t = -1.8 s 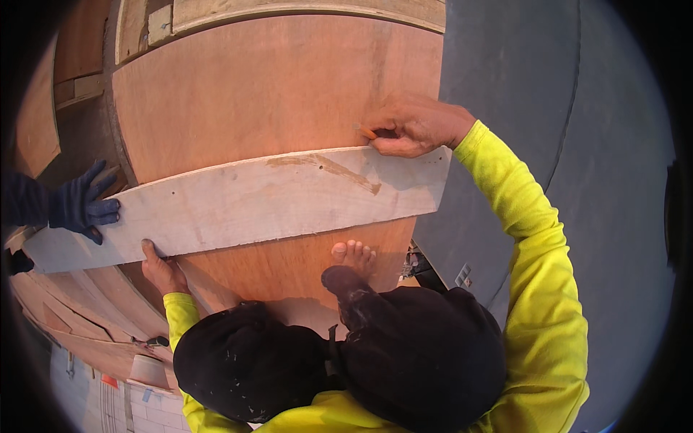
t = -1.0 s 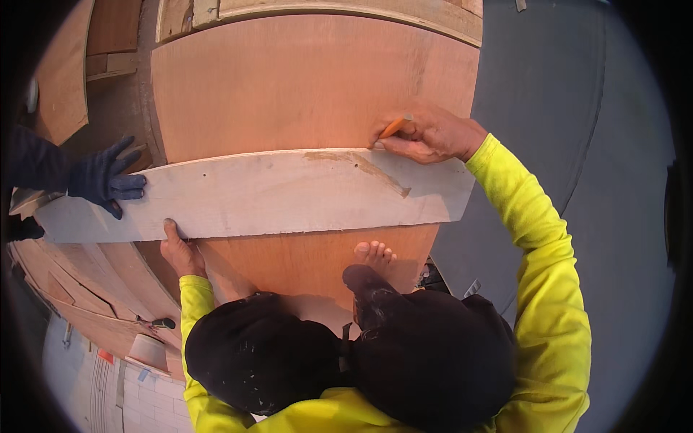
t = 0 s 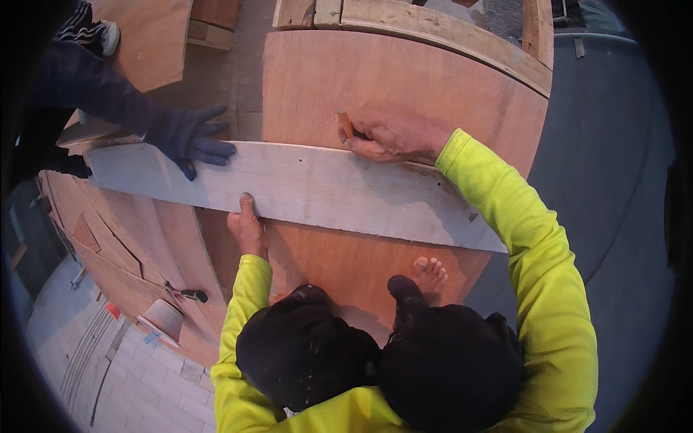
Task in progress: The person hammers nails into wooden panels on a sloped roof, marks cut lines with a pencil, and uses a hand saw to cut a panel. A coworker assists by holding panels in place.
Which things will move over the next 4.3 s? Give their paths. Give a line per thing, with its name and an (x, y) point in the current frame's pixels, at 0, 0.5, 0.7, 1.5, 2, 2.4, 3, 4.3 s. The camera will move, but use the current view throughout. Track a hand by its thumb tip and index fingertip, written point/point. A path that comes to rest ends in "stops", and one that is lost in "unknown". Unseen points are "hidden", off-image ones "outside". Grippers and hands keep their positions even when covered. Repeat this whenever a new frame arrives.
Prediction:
orange pencil: (346, 126) (538, 230) (534, 252) (257, 291) (165, 249) (172, 240) (169, 269) (169, 269)
long pale tapered plywood strip: (292, 185) (310, 178) (307, 189) (117, 206) stops
left hand: (246, 193)/(249, 195) (234, 198)/(238, 187) (226, 207)/(229, 195) (249, 265)/(262, 259) (165, 251)/(165, 247) (172, 246)/(168, 243) (188, 257)/(173, 256) (257, 174)/(259, 162)
right hand: (357, 145)/(361, 141) (535, 215)/(529, 208) (530, 237)/(525, 228) (280, 292)/(262, 296) outside outside (145, 59)/(85, 50) (464, 263)/(454, 259)

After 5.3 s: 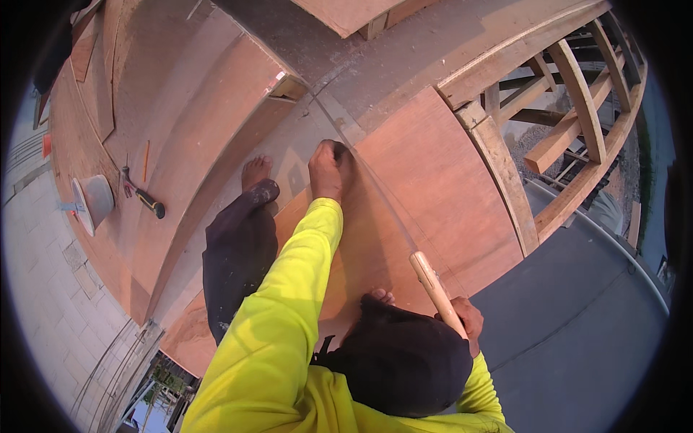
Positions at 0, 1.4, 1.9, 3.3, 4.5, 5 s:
hand saw with wooden handle: (398, 227) (386, 211) (407, 223) (404, 200) (427, 240) (455, 278)
left hand: (345, 151)/(339, 149) (344, 151)/(338, 152) (344, 149)/(337, 152) (327, 147)/(326, 150) (325, 141)/(320, 142) (390, 128)/(377, 108)
right hand: (434, 316)/(444, 310) (425, 331)/(431, 325) (426, 334)/(434, 328) (393, 301)/(403, 293) (410, 320)/(418, 307) (430, 355)/(438, 342)

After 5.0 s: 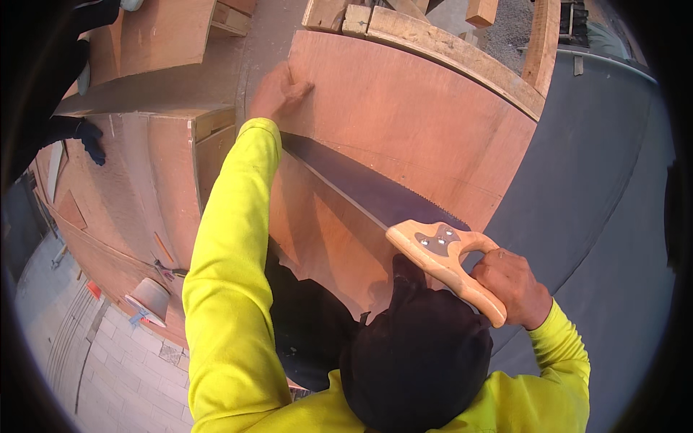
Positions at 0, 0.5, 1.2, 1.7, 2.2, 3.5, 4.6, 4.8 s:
hand saw with wooden handle: (390, 206) (380, 203) (399, 210) (390, 199) (360, 175) (433, 222) (413, 206) (415, 203)
left hand: (309, 89)/(291, 82) (307, 81)/(289, 74) (305, 88)/(288, 78) (305, 81)/(289, 74) (305, 80)/(289, 70) (295, 78)/(281, 71) (297, 81)/(280, 75) (294, 81)/(276, 75)
right hand: (462, 295)/(462, 277) (444, 274)/(447, 256) (460, 285)/(465, 271) (451, 279)/(456, 263) (427, 260)/(439, 248) (503, 305)/(510, 297) (465, 282)/(475, 266) (476, 281)/(489, 269)

